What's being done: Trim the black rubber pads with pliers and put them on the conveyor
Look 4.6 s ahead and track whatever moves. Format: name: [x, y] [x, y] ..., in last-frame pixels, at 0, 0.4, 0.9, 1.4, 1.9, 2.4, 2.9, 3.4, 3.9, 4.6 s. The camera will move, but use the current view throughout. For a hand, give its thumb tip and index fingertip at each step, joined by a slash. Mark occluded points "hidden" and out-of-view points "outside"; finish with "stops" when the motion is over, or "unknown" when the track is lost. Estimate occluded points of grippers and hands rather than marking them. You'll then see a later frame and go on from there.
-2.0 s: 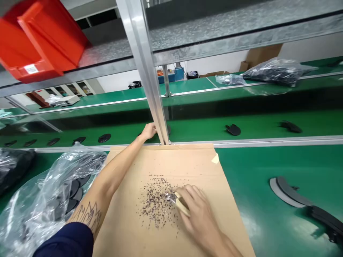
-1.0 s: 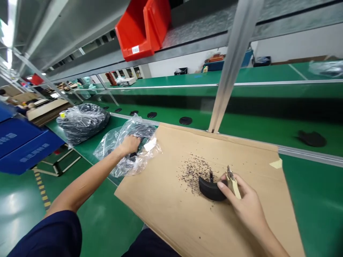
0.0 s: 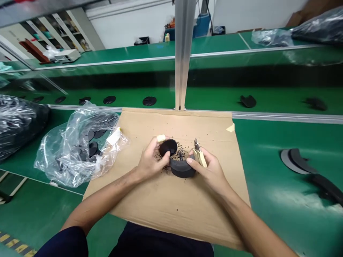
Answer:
yellow-handled cutting pliers: [198, 152] [197, 152] [192, 155] [191, 157] [195, 162] [193, 161] [193, 164] [191, 172] [189, 174] [191, 170]
curved black rubber pad: [182, 168] [183, 169] [178, 169] [178, 169] [179, 169] [178, 168] stops
flat oval black pad: [168, 148] [173, 159] [175, 162] [173, 161] [174, 162] [174, 162] [174, 163] [169, 164] stops
left hand: [171, 150]/[170, 138] [181, 168]/[186, 158] [180, 166]/[185, 151] [179, 164]/[184, 153] [176, 163]/[177, 151] [178, 162]/[179, 153] [177, 164]/[178, 156] [176, 169]/[179, 156] [176, 166]/[179, 160] [175, 164]/[178, 159]
right hand: [187, 156]/[190, 155] [183, 157]/[188, 156] [179, 159]/[185, 158] [178, 162]/[183, 159] [182, 162]/[187, 162] [180, 163]/[184, 162] [179, 163]/[183, 162] [184, 167]/[181, 166] [183, 169]/[181, 168] [182, 169]/[181, 163]

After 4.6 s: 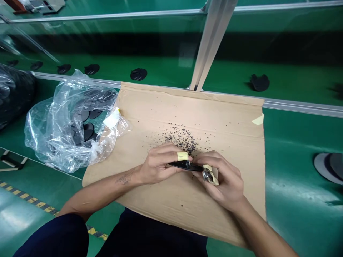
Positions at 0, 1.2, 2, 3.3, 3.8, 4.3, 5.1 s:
yellow-handled cutting pliers: [209, 175] [207, 181] [209, 188] [203, 162] [206, 158] [205, 155] [204, 168]
curved black rubber pad: [190, 167] [188, 170] [182, 187] [184, 160] [184, 160] [179, 158] [183, 163]
flat oval black pad: [181, 165] [181, 166] [177, 186] [179, 158] [178, 158] [175, 157] [178, 162]
left hand: [189, 165]/[193, 159] [190, 170]/[193, 163] [188, 184]/[188, 179] [186, 163]/[191, 154] [187, 164]/[193, 153] [184, 156]/[185, 151] [188, 164]/[192, 155]
right hand: [195, 170]/[196, 165] [195, 171]/[196, 173] [193, 177]/[194, 179] [204, 156]/[202, 155] [208, 154]/[202, 153] [208, 154]/[202, 148] [194, 164]/[194, 160]

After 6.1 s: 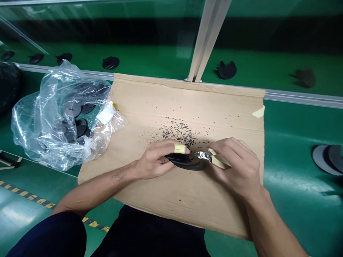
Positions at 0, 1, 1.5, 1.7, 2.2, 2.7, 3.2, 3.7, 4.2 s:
yellow-handled cutting pliers: [208, 157] [204, 160] [204, 161] [204, 162] [204, 156] [214, 158] [220, 158] [206, 158] [203, 159]
curved black rubber pad: [189, 163] [189, 167] [190, 166] [190, 165] [185, 160] [189, 154] [189, 145] [170, 60] [155, 58]
flat oval black pad: [180, 158] [180, 162] [181, 162] [181, 161] [179, 159] [182, 151] [184, 145] [169, 59] [154, 57]
curved black rubber pad: [227, 70] [227, 70] [227, 70] [227, 70] [227, 70] [227, 70] [227, 70] [227, 70] [237, 52]
left hand: [180, 156]/[191, 151] [181, 159]/[196, 152] [182, 159]/[194, 154] [183, 161]/[195, 153] [184, 161]/[195, 151] [186, 156]/[188, 150] [183, 143]/[182, 141] [173, 50]/[171, 48] [206, 53]/[204, 53]
right hand: [207, 151]/[206, 149] [208, 150]/[205, 150] [211, 151]/[203, 152] [211, 150]/[204, 154] [208, 147]/[205, 145] [200, 152]/[203, 149] [209, 152]/[208, 150] [211, 155]/[205, 150] [210, 156]/[203, 149]

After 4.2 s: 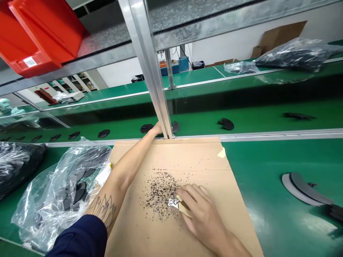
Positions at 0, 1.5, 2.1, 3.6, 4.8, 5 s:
yellow-handled cutting pliers: [177, 205] [183, 193] [184, 193] [182, 196] [180, 216] [177, 224]
curved black rubber pad: [175, 127] [167, 197] [168, 194] [164, 204] [163, 205] [164, 209]
flat oval black pad: hidden hidden [85, 171] [88, 175] [153, 202] [152, 205]
left hand: [170, 120]/[170, 119] [102, 149]/[98, 144] [87, 172]/[86, 172] [86, 174]/[88, 166] [161, 206]/[164, 188] [160, 215]/[164, 196]
right hand: [185, 201]/[176, 194] [169, 194]/[175, 190] [169, 193]/[175, 189] [166, 196]/[173, 197] [171, 206]/[166, 205] [173, 211]/[165, 211]

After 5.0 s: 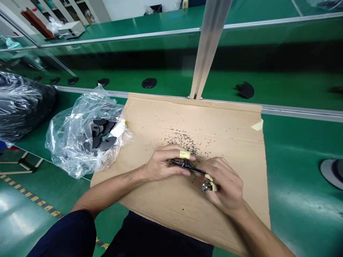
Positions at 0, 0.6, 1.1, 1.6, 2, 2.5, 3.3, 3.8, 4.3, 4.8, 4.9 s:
yellow-handled cutting pliers: [208, 184] [205, 183] [203, 185] [212, 180] [204, 189] [210, 182] [203, 165] [204, 166] [207, 159] [204, 165] [204, 168]
curved black rubber pad: [192, 168] [192, 169] [188, 171] [190, 170] [183, 180] [190, 169] [186, 163] [186, 163] [185, 159] stops
flat oval black pad: [182, 163] [185, 165] [181, 168] [182, 169] [176, 180] [186, 166] [179, 161] stops
left hand: [193, 174]/[197, 158] [192, 168]/[198, 161] [192, 171]/[195, 165] [184, 161]/[192, 164] [191, 175]/[188, 174] [185, 176]/[198, 165] [188, 167]/[192, 157] [189, 168]/[192, 158] [189, 163]/[194, 152] stops
right hand: [202, 172]/[196, 171] [197, 172]/[193, 166] [198, 174]/[192, 172] [200, 171]/[197, 169] [195, 177]/[193, 177] [196, 171]/[198, 172] [202, 159]/[199, 158] [206, 160]/[200, 160] [209, 156]/[205, 153] [195, 162]/[193, 158] [197, 163]/[193, 160]

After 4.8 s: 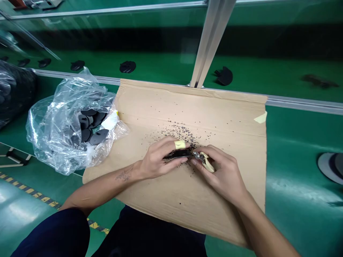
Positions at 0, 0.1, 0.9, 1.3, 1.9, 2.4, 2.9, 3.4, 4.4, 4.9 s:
yellow-handled cutting pliers: [204, 160] [204, 164] [209, 181] [207, 161] [205, 163] [205, 164] [207, 161] [216, 151] [205, 169] [203, 166]
curved black rubber pad: [183, 153] [184, 156] [188, 160] [192, 164] [192, 169] [192, 169] [187, 165] [189, 153] [179, 63] [172, 64]
flat oval black pad: [176, 153] [178, 156] [181, 158] [183, 160] [183, 163] [183, 164] [180, 163] [181, 150] [177, 61] [171, 64]
curved black rubber pad: [224, 76] [224, 76] [224, 76] [224, 76] [224, 76] [224, 76] [224, 76] [224, 76] [224, 76] [236, 64]
left hand: [187, 158]/[191, 146] [188, 159]/[192, 147] [184, 155]/[190, 152] [185, 162]/[191, 156] [187, 164]/[192, 159] [187, 165]/[190, 161] [188, 168]/[193, 160] [187, 154]/[189, 146] [175, 61]/[173, 59] [199, 69]/[195, 65]
right hand: [195, 156]/[193, 153] [197, 158]/[193, 155] [202, 164]/[197, 160] [211, 152]/[202, 152] [211, 153]/[203, 153] [211, 152]/[206, 156] [214, 152]/[206, 153] [212, 149]/[210, 146] [213, 165]/[205, 162] [214, 164]/[206, 161]

